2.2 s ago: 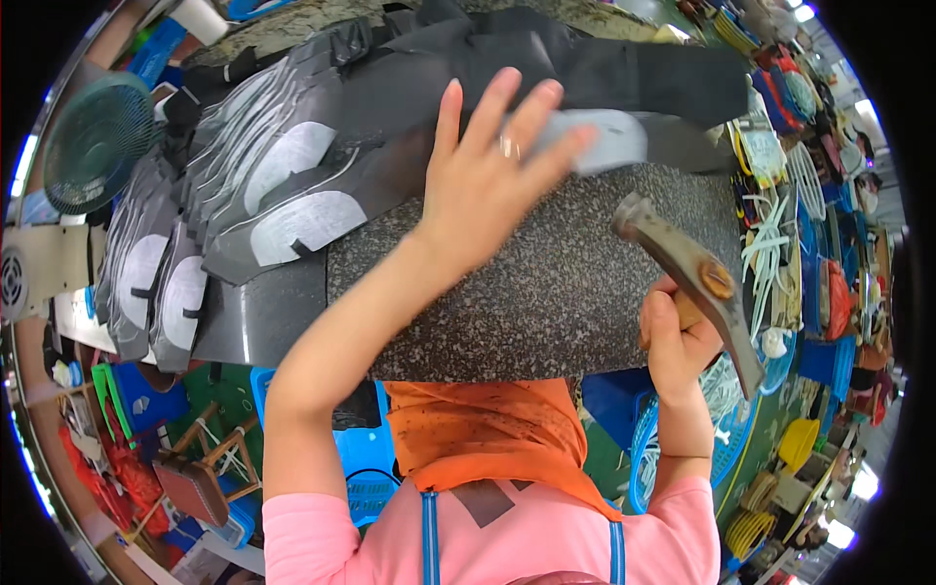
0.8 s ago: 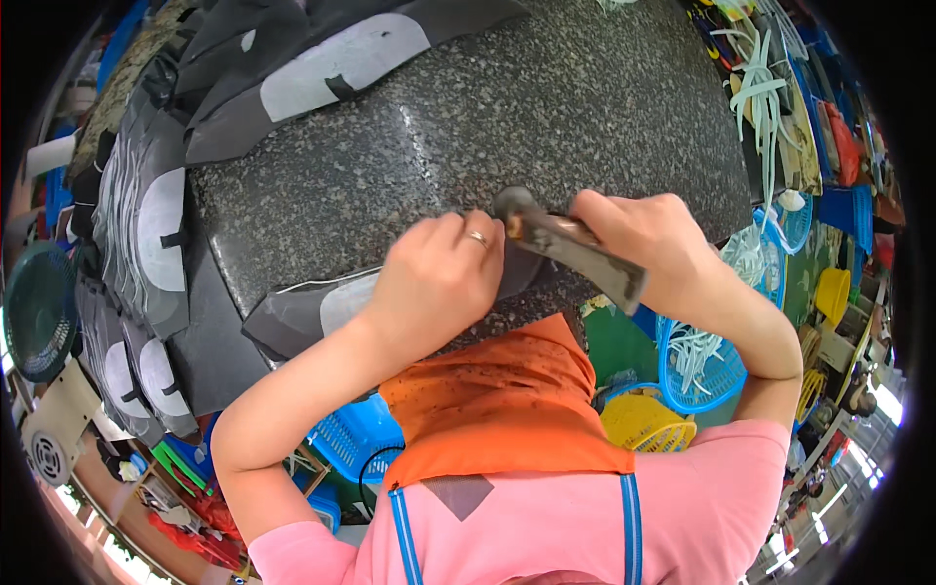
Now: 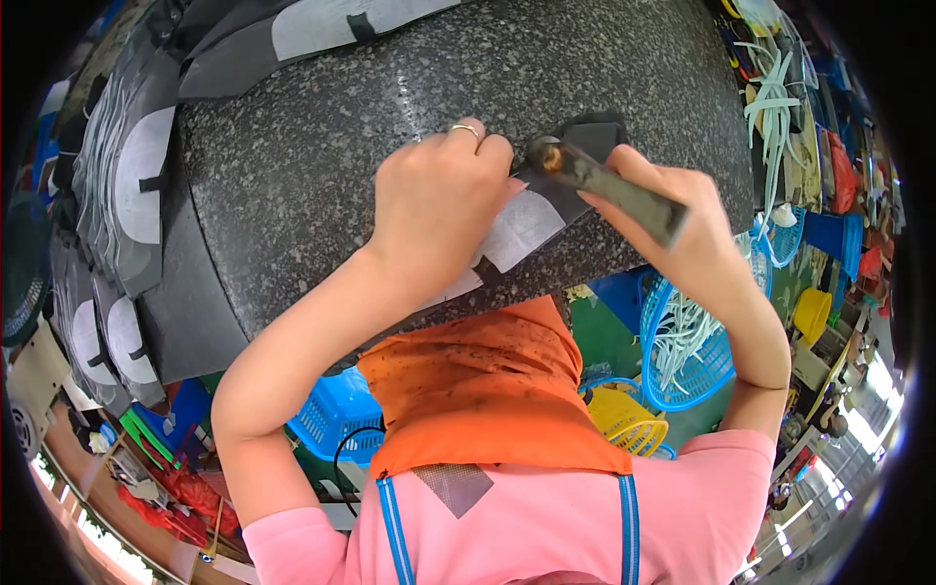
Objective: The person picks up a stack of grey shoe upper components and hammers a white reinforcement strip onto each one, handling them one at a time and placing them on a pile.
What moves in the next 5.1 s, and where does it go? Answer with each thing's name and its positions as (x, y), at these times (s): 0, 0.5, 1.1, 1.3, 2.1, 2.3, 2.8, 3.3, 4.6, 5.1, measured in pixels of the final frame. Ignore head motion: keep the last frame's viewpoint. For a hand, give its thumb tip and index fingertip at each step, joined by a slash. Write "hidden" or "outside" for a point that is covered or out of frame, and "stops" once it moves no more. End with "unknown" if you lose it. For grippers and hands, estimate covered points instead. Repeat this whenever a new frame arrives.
hammer with wooden handle: (597, 181) (585, 206) (578, 185) (552, 223) (478, 246) (465, 240) (417, 283) (374, 301) (564, 78) (513, 84)
grey shoe upper with white patch: (505, 234) (489, 248) (498, 227) (484, 237) (435, 280) (429, 281) (416, 291) (413, 282) outside outside
left hand: (497, 188)/(473, 176) (464, 225)/(470, 216) (458, 222)/(470, 197) (436, 221)/(450, 199) (393, 272)/(394, 257) (370, 280)/(373, 265) (337, 305)/(334, 298) (329, 321)/(319, 310) outside (156, 154)/(122, 125)
right hand: (605, 204)/(616, 188) (580, 220)/(606, 201) (574, 213)/(584, 195) (551, 227)/(574, 207) (472, 250)/(501, 229) (467, 264)/(482, 242) (420, 292)/(439, 263) (371, 314)/(411, 281) (555, 106)/(578, 89) (521, 134)/(534, 103)

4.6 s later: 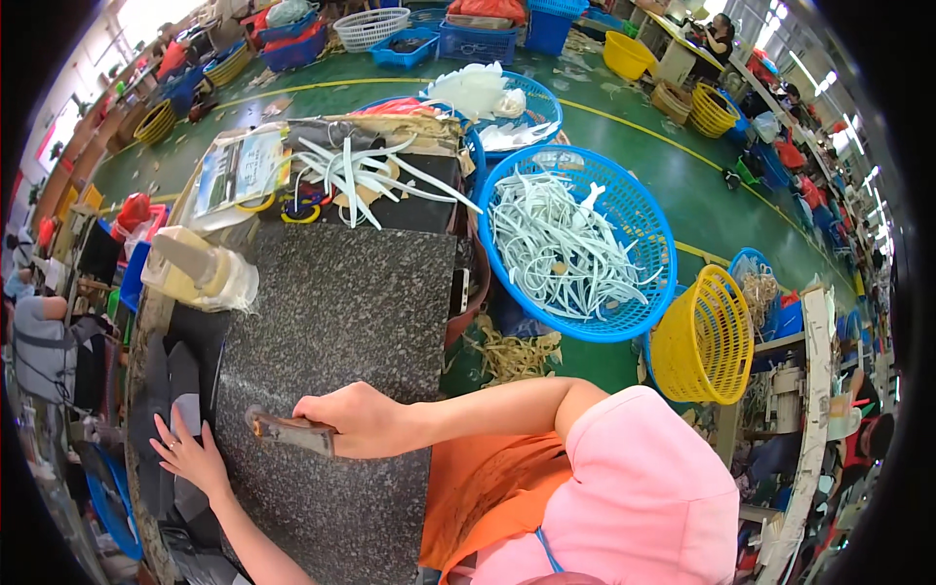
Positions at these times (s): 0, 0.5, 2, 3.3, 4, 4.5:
hammer with wooden handle: (292, 430) (293, 456) (359, 490) (377, 441) (360, 413) (366, 439)
grey shoe upper with white patch: (186, 421) (205, 457) stops
grey shoe upper with white patch: hidden hidden (384, 580) (387, 523) (376, 505) (373, 502)
left hand: (198, 429)/(172, 409) outside (364, 531)/(363, 524) (377, 499)/(364, 486) (354, 475)/(348, 484) (372, 504)/(358, 493)
right hand: (308, 441)/(301, 423) (323, 460)/(306, 447) (385, 509)/(362, 489) (386, 437)/(375, 422) (374, 414)/(362, 406) (373, 441)/(364, 429)

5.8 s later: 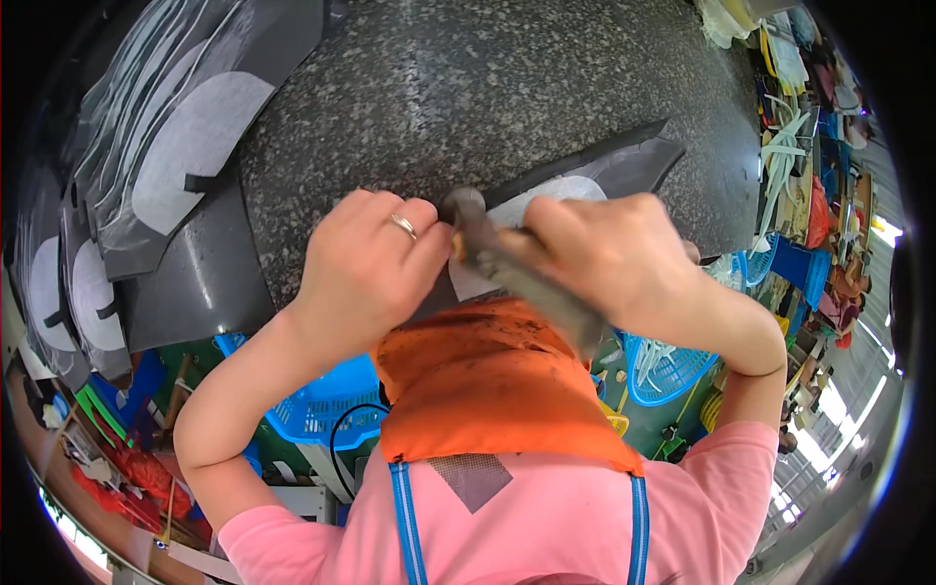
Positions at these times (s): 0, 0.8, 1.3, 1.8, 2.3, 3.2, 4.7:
hammer with wooden handle: (512, 263) (446, 261) (633, 120) (683, 90) (532, 78) (533, 202) (665, 178)
grey shoe upper with white patch: (526, 219) (477, 253) (519, 226) outside outside outside hidden
grey shoe upper with white patch: (197, 146) (197, 146) (197, 146) (217, 164) (236, 180) (497, 291) (551, 218)
left hand: (416, 242)/(424, 235) (358, 283)/(355, 270) (433, 286)/(417, 183) outside (235, 148)/(183, 137) (461, 204)/(481, 189) (524, 178)/(505, 170)
right hand: (540, 251)/(510, 216) (459, 272)/(493, 243) (596, 137)/(624, 108) (656, 105)/(706, 84) (534, 93)/(548, 73) (555, 236)/(551, 208) (654, 192)/(664, 178)

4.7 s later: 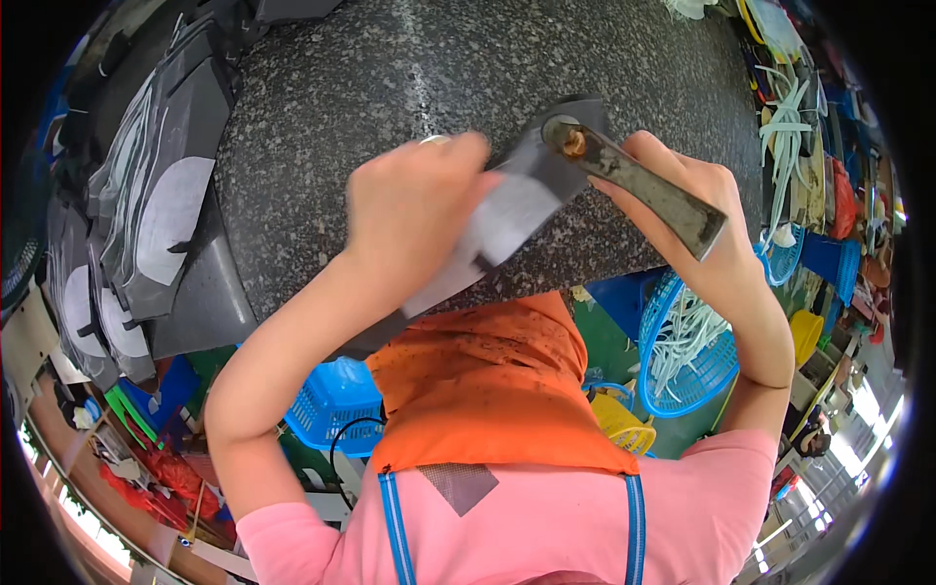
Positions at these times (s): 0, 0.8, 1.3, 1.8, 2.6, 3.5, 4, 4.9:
hammer with wooden handle: (622, 173) (593, 168) (563, 206) (547, 224) (608, 227) (522, 278) (486, 275) (431, 245)
grey shoe upper with white patch: (490, 231) (502, 225) (457, 244) (461, 276) (505, 239) (456, 263) (430, 281) (446, 280)
left hand: (476, 191)/(454, 186) (440, 225)/(461, 192) (415, 244)/(432, 221) (456, 271)/(451, 258) (464, 223)/(440, 209) (424, 261)/(436, 245) (378, 282)/(379, 267) (377, 313)/(361, 267)
right hand: (609, 190)/(620, 172) (583, 197)/(590, 176) (550, 216)/(559, 190) (520, 276)/(502, 180) (600, 256)/(607, 215) (548, 269)/(527, 245) (486, 299)/(458, 262) (430, 257)/(446, 209)

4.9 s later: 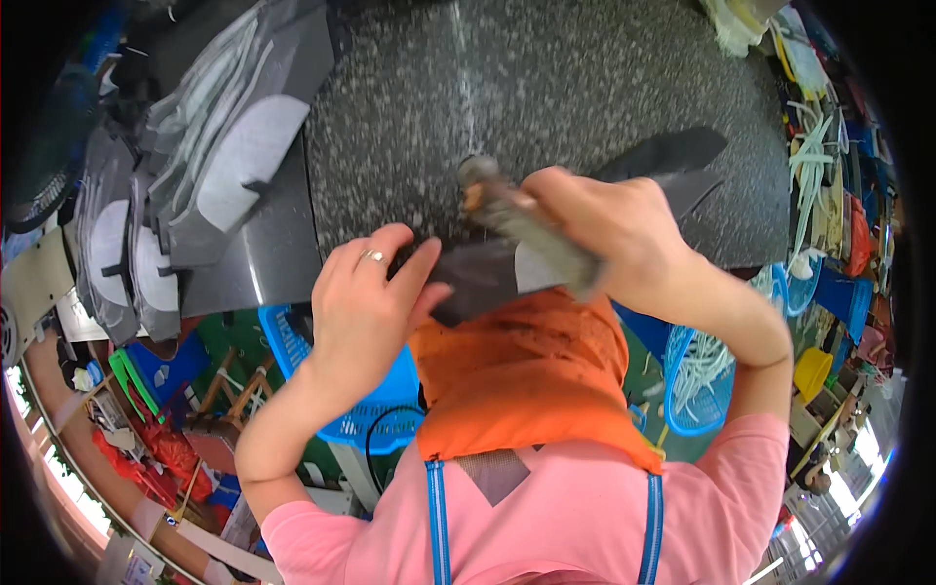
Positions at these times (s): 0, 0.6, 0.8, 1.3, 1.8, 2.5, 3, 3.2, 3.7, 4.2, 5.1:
hammer with wooden handle: (524, 227) (719, 158) (624, 126) (346, 132) (323, 172) (667, 202) (653, 193) (624, 207) (605, 214) (668, 189) (654, 180)
grey shoe upper with white patch: (249, 161) (249, 161) (249, 161) (286, 178) (299, 244) (515, 229) (530, 229) (505, 235) (537, 254) (584, 214) (586, 197)
left hand: (443, 297)/(441, 246) (454, 16)/outside (276, 147)/(243, 102) (283, 110)/(259, 114) (312, 200)/(318, 164) (555, 182)/(557, 168) (549, 202)/(566, 187) (538, 205)/(556, 188) (518, 222)/(519, 218) (566, 186)/(564, 173) (530, 184)/(542, 161)
right hand: (523, 237)/(539, 196) (677, 161)/(696, 137) (583, 153)/(596, 118) (359, 148)/(366, 114) (345, 175)/(332, 136) (679, 235)/(685, 193) (662, 220)/(677, 206) (644, 216)/(665, 205) (617, 217)/(641, 205) (670, 201)/(683, 191) (652, 194)/(659, 182)

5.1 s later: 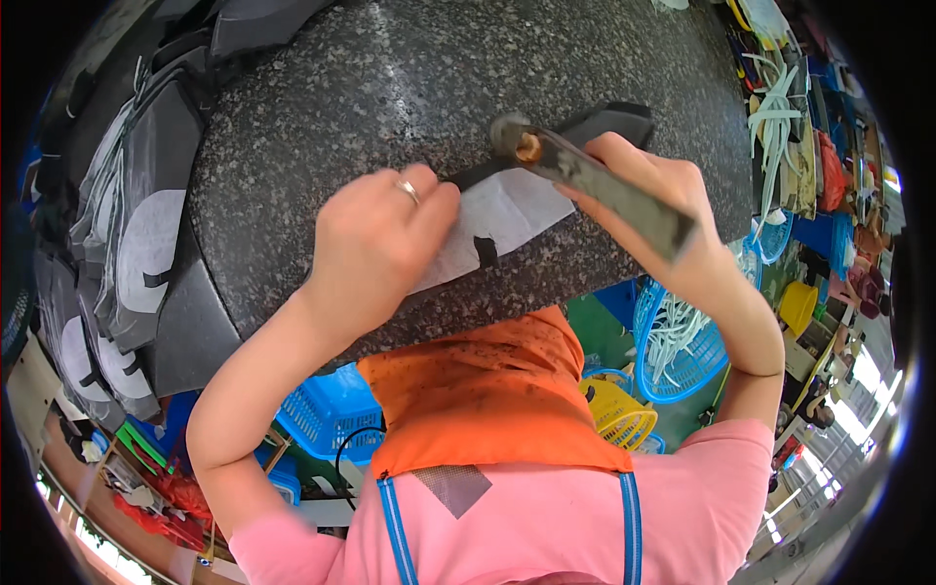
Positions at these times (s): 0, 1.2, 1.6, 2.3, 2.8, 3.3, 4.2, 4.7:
hammer with wooden handle: (582, 178) (438, 303) (401, 328) (368, 323) (713, 158) (547, 107) (419, 211) (540, 224)
grey shoe upper with white patch: (490, 224) (426, 264) (418, 250) (428, 231) outside hidden hidden hidden
stack of grey shoe uppers: (117, 212) (117, 212) (117, 212) (117, 212) (117, 212) (121, 228) (263, 312) (380, 280)
grey shoe upper with white patch: hidden hidden hidden hidden hidden hidden (146, 315) (85, 315)
left hand: (431, 212)/(440, 184) (351, 299)/(349, 288) (329, 319)/(325, 312) (329, 334)/(318, 320) outside (196, 219)/(150, 200) (165, 261)/(142, 237) (279, 246)/(259, 219)
right hand: (580, 197)/(589, 180) (459, 277)/(466, 252) (410, 310)/(433, 285) (394, 308)/(412, 286) (659, 134)/(668, 121) (511, 143)/(511, 110) (367, 255)/(386, 205) (483, 266)/(509, 209)

